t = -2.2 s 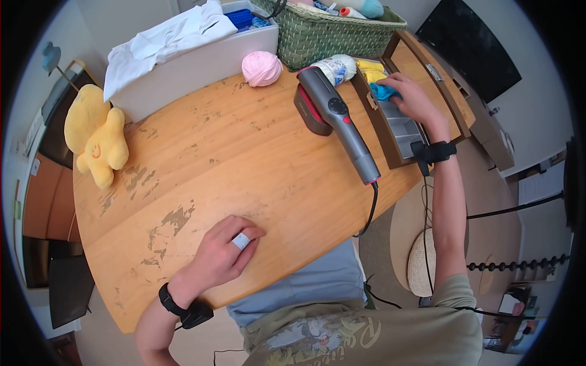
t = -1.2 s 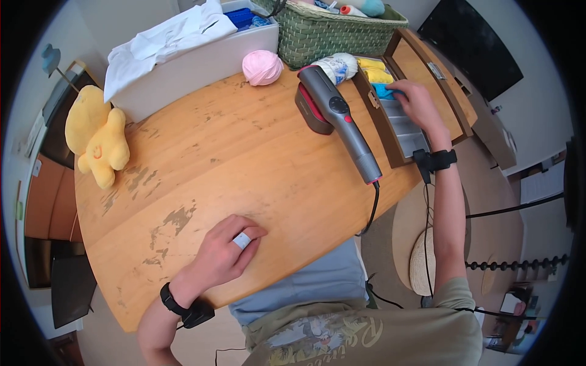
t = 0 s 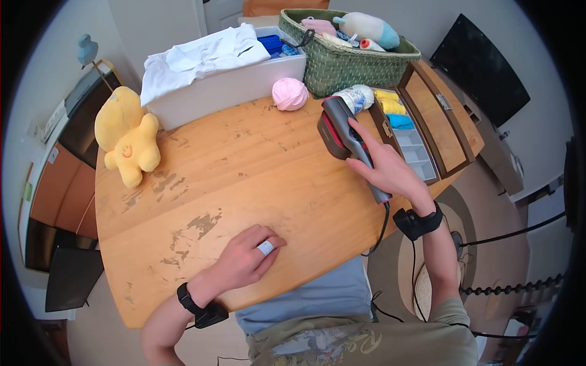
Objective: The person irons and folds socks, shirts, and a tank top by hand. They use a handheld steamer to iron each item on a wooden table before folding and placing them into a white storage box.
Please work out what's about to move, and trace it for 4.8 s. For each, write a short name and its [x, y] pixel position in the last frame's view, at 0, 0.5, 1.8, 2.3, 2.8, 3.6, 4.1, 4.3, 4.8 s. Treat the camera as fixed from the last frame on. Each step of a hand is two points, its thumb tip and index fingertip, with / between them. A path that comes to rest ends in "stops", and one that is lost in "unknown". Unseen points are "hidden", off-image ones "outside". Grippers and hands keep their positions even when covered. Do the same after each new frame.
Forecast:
gray and red handheld steamer: [351, 140] [376, 152] [375, 143] stops
white polo shirt: [203, 56] [203, 56] [203, 56] [203, 56] [203, 56] [202, 60] [179, 26] [161, 39] [246, 146]
left hand: [275, 251]/[282, 246] [276, 251]/[281, 247] [268, 237]/[273, 233] [251, 219]/[255, 215] [251, 219]/[254, 213] [251, 215]/[255, 210] [227, 198]/[229, 175] [185, 183]/[213, 163] [156, 177]/[183, 156]
right hand: [352, 163]/[353, 122] [387, 173]/[383, 134] [308, 176]/[289, 143] [212, 85]/[201, 61] [206, 60]/[215, 45] [228, 29]/[234, 32] outside outside [316, 72]/[302, 71]

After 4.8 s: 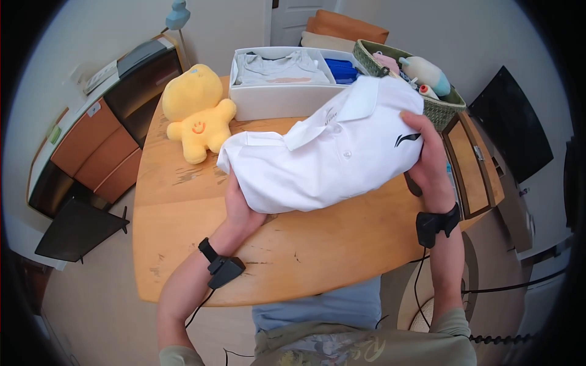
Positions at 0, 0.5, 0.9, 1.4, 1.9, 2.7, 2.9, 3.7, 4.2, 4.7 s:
white polo shirt: [325, 156] [317, 178] [315, 181] [239, 229] [191, 206] [186, 203] stops
left hand: [234, 159]/[261, 149] [251, 158]/[250, 156] [260, 170]/[259, 165] [174, 204]/[178, 191] [133, 202]/[126, 191] [194, 200]/[180, 175] [246, 172]/[238, 159] [254, 165]/[258, 165] stops
right hand: [405, 113]/[391, 108] [379, 171]/[381, 167] [370, 175]/[373, 162] [305, 242]/[300, 234] [240, 195]/[244, 192] [267, 177]/[267, 183] [278, 167]/[274, 173] [301, 67]/[312, 65] [301, 66]/[309, 59] [301, 63]/[312, 60]

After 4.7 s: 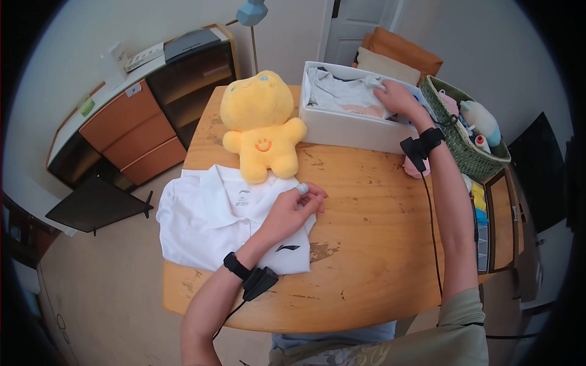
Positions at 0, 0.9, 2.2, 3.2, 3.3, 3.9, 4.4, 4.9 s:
gray tank top with peach print: [346, 95] [351, 66] [241, 206] [216, 218] stops
left hand: [321, 199]/[323, 198] [318, 194]/[323, 190] [193, 176]/[193, 160] [322, 169]/[320, 160] [319, 170]/[319, 163] [322, 176]/[322, 172] stops
right hand: [375, 92]/[383, 89] [376, 40]/[371, 43] [292, 208]/[297, 183] [344, 192]/[334, 197] [358, 181]/[349, 188] [377, 100]/[387, 98] [365, 87]/[375, 87] [366, 82]/[372, 85]

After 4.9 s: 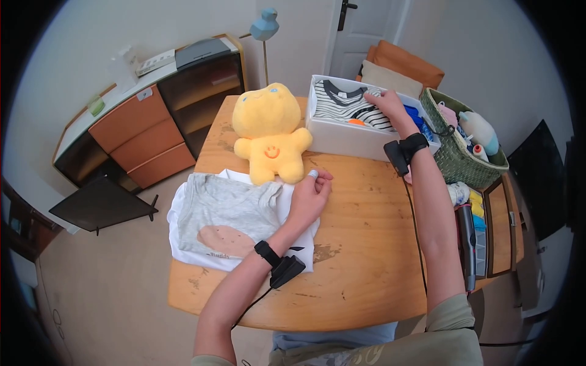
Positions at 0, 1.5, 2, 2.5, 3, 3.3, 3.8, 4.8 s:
thin-striped shirt with orange patch: [350, 104] [322, 218] [221, 220] [224, 220] [226, 219] [230, 219] [220, 220] [220, 220]
left hand: [327, 184]/[328, 180] [273, 191]/[269, 167] [190, 206]/[186, 188] [196, 201]/[186, 184] [197, 202]/[186, 185] [199, 201]/[185, 173] [332, 194]/[331, 183] [348, 210]/[347, 203]
right hand: [369, 95]/[374, 98] [372, 213]/[373, 193] [260, 217]/[264, 205] [267, 200]/[275, 196] [268, 214]/[268, 198] [270, 217]/[270, 196] [350, 190]/[341, 192] [369, 116]/[380, 116]

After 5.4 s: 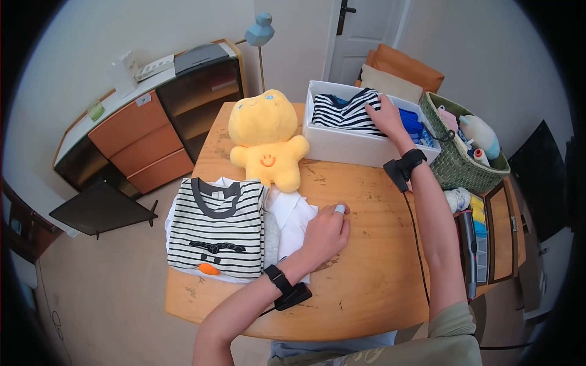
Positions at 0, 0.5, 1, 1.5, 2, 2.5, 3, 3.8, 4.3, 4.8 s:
navy and white bold-striped shirt: [348, 113] [345, 114] [346, 111] [351, 115] [348, 115] [353, 115] [352, 116] [350, 114] [347, 114] [359, 88]
right hand: [367, 106]/[377, 100] [371, 102]/[375, 96] [368, 99]/[376, 98] [368, 96]/[375, 101] [368, 116]/[378, 121] [379, 103]/[378, 112] [370, 102]/[369, 114] [367, 122]/[367, 95] [375, 120]/[368, 108] [387, 65]/[389, 55]

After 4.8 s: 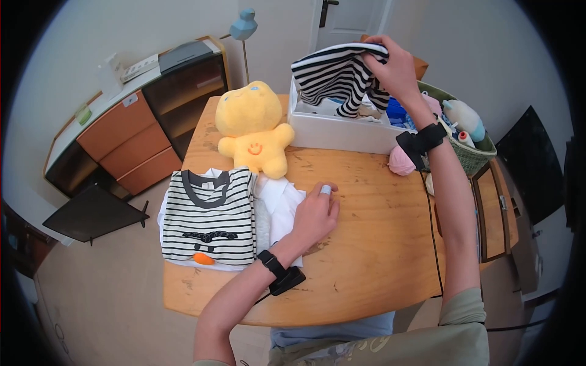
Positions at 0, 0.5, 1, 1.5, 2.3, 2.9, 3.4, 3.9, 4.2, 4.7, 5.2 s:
navy and white bold-striped shirt: [341, 75] [396, 163] [411, 211] [401, 229] [380, 245] [379, 237] [299, 172] [202, 198] [206, 205] stops
left hand: [336, 202]/[333, 190] [348, 210]/[313, 159] [369, 222]/[368, 212] [377, 229]/[378, 211] [338, 281]/[341, 278] [363, 244]/[364, 219] [273, 182]/[293, 170] [174, 208]/[175, 197] [290, 187]/[298, 177] [333, 197]/[335, 194] [338, 203]/[337, 201]
right hand: [366, 52]/[368, 42] [433, 136]/[432, 121] [454, 194]/[455, 182] [451, 206]/[448, 197] [407, 277]/[408, 264] [401, 212]/[400, 213] [409, 201]/[404, 206] [408, 203]/[404, 208] [409, 203]/[404, 209] [407, 202]/[403, 208] [356, 104]/[357, 92]

